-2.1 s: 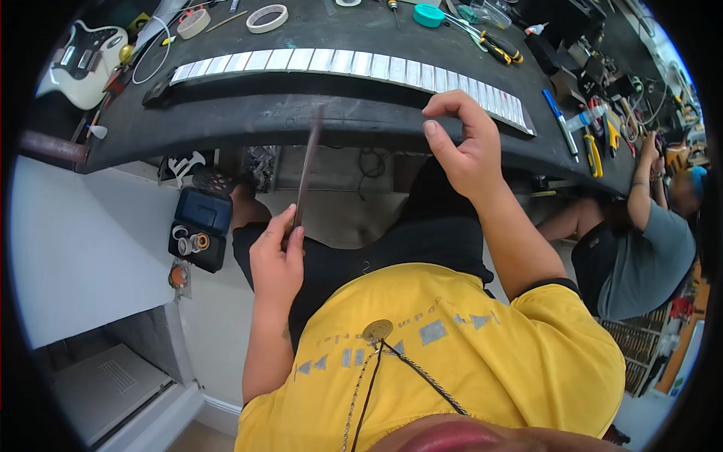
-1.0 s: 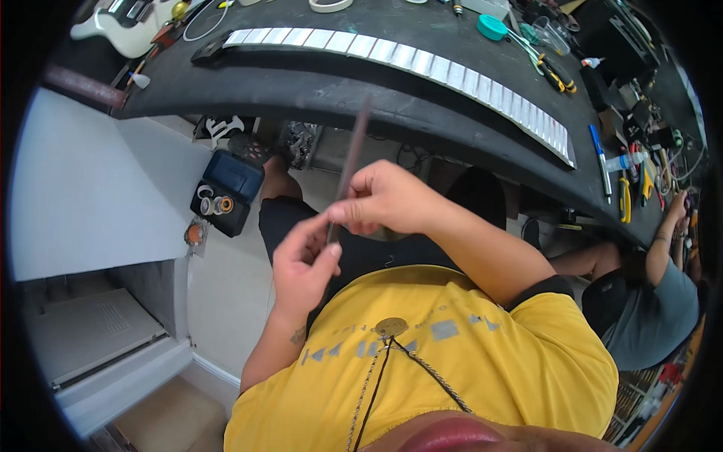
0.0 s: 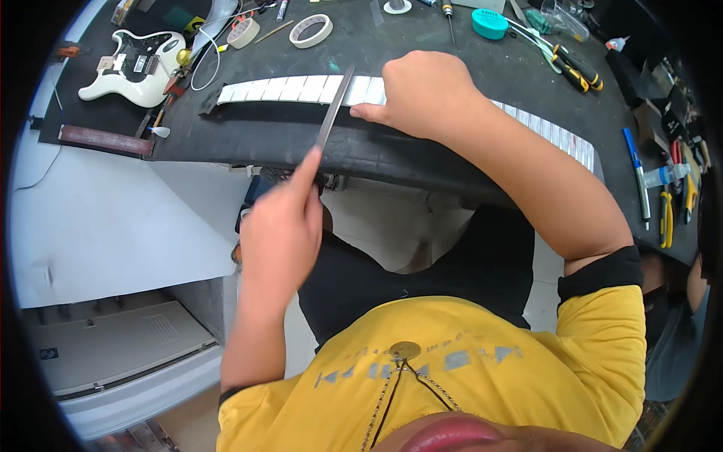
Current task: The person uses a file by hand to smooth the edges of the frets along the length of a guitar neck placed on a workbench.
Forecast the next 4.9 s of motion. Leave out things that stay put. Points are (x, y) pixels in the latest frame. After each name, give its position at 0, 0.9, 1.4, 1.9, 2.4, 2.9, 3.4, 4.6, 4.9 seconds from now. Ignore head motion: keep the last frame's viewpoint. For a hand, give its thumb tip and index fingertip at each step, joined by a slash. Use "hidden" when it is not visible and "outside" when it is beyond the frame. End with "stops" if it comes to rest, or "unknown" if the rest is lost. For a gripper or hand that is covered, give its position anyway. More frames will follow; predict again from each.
long metal hand file: (330, 122) (319, 157) (321, 154) (325, 158) (329, 157) (328, 161) (326, 163) (309, 173) (342, 156)
left hand: (308, 194)/(314, 152) (304, 229)/(306, 186) (305, 219)/(305, 177) (307, 238)/(308, 198) (310, 225)/(309, 185) (309, 233)/(310, 192) (309, 229)/(308, 190) (293, 257)/(293, 218) (321, 227)/(322, 193)
right hand: (367, 116)/(410, 106) (356, 112)/(407, 103) (364, 113)/(406, 102) (364, 110)/(412, 97) (368, 110)/(418, 97) (363, 110)/(415, 96) (366, 111)/(416, 97) (377, 110)/(434, 98) (385, 116)/(440, 104)

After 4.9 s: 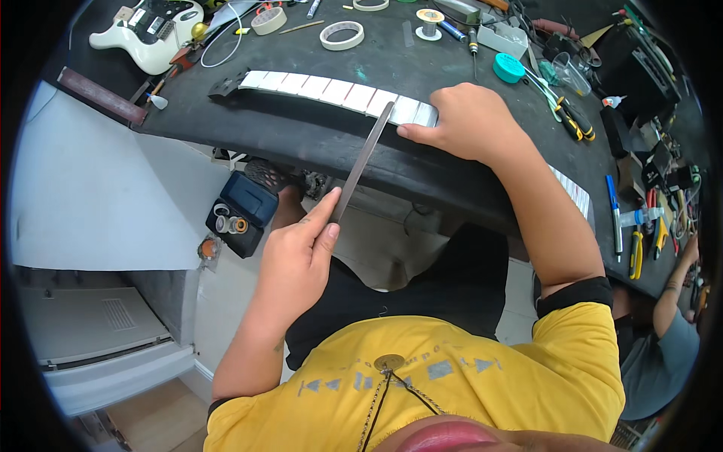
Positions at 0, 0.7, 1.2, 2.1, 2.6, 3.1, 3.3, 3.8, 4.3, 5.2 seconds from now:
long metal hand file: (361, 162) (385, 121) (384, 124) (363, 169) (367, 165) (370, 155) (382, 126) (332, 209) (378, 135) (353, 150)
left hand: (329, 227)/(334, 194) (361, 167)/(364, 139) (354, 174)/(361, 144) (333, 229)/(336, 196) (337, 221)/(340, 188) (342, 211)/(346, 175) (353, 182)/(358, 149) (310, 281)/(309, 242) (350, 191)/(357, 151) (318, 242)/(326, 193)
right hand: (404, 133)/(453, 131) (402, 136)/(437, 122) (400, 132)/(436, 120) (403, 134)/(436, 123) (404, 132)/(437, 121) (405, 131)/(438, 123) (402, 131)/(437, 126) (400, 132)/(434, 121) (395, 131)/(439, 127) (397, 134)/(433, 112)

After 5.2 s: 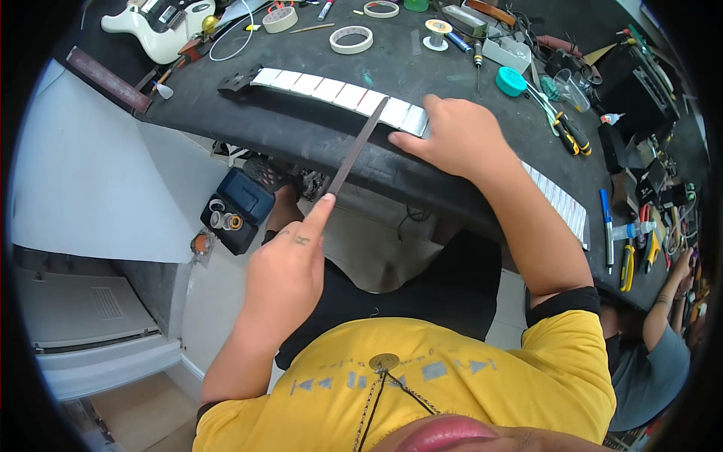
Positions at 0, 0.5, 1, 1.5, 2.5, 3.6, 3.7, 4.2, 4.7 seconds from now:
long metal hand file: (356, 150) (388, 92) (386, 92) (384, 95) (385, 97) (388, 99) (359, 154) (365, 139) (375, 128)
left hand: (317, 239)/(328, 191) (359, 134)/(371, 106) (357, 135)/(363, 110) (364, 134)/(368, 109) (359, 140)/(364, 113) (361, 138)/(366, 112) (327, 215)/(339, 176) (334, 197)/(345, 158) (340, 189)/(350, 149)
right hand: (399, 138)/(435, 119) (390, 135)/(428, 126) (389, 135)/(429, 132) stops

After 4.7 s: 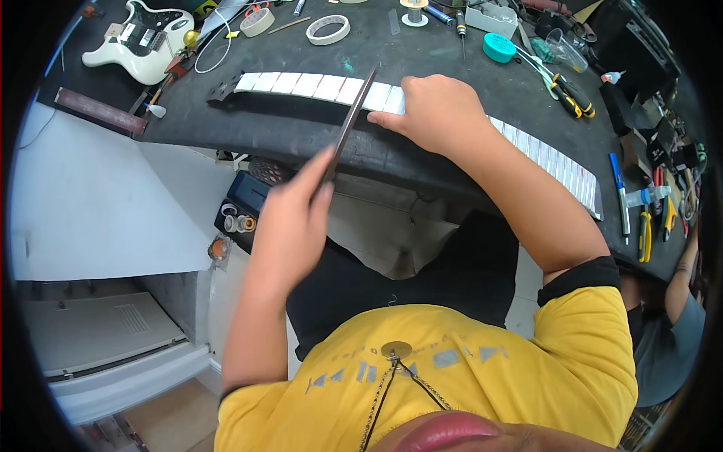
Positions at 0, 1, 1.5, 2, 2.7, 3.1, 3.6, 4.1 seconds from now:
long metal hand file: (351, 119) (335, 153) (358, 121) (367, 102) (338, 168) (362, 115) (337, 199) (363, 85)
left hand: (326, 185)/(330, 144) (308, 221)/(312, 187) (339, 174)/(341, 144) (340, 152)/(341, 123) (317, 233)/(320, 192) (340, 172)/(346, 138) (311, 263)/(314, 221) (354, 122)/(356, 96)

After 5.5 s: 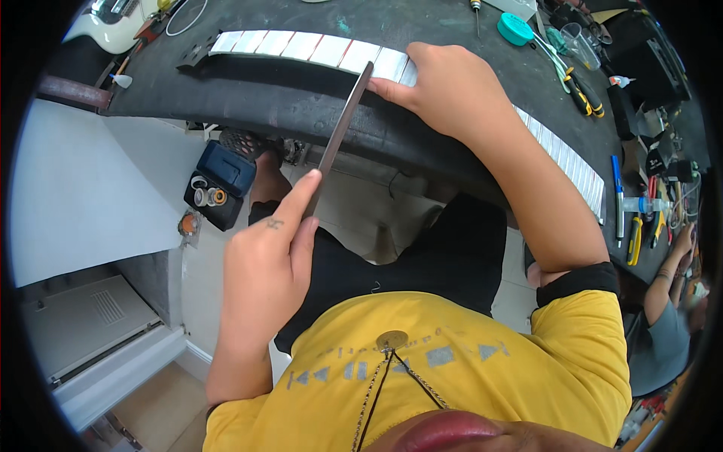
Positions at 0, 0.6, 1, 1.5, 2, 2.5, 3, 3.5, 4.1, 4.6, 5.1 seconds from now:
long metal hand file: (340, 130) (337, 130) (350, 108) (367, 73) (338, 132) (358, 92) (334, 121) (362, 30) (355, 63) (356, 58) (358, 57)
left hand: (313, 205)/(321, 158) (308, 223)/(311, 174) (323, 183)/(333, 133) (335, 145)/(345, 103) (306, 220)/(311, 173) (321, 181)/(331, 131) (302, 229)/(301, 170) (327, 81)/(337, 53) (315, 129)/(327, 88) (321, 124)/(328, 86) (319, 124)/(325, 84)

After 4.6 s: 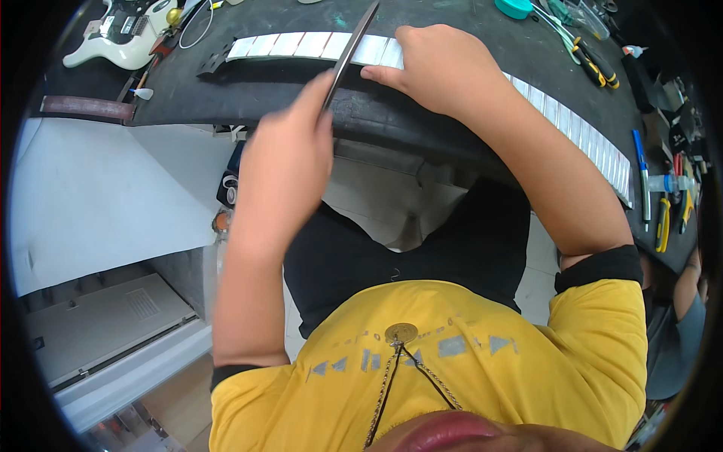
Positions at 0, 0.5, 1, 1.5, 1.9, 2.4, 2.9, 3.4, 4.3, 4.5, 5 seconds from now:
long metal hand file: (348, 54) (348, 53) (350, 50) (349, 41) (343, 46) (340, 58) (337, 71) (337, 77) (334, 114) (361, 34) (355, 53)
left hand: (323, 120)/(327, 84) (320, 120)/(323, 83) (322, 111)/(324, 75) (326, 93)/(329, 67) (327, 97)/(328, 64) (320, 119)/(319, 84) (317, 138)/(319, 99) (317, 149)/(316, 110) (309, 188)/(314, 148) (346, 79)/(346, 55) (340, 105)/(339, 73)

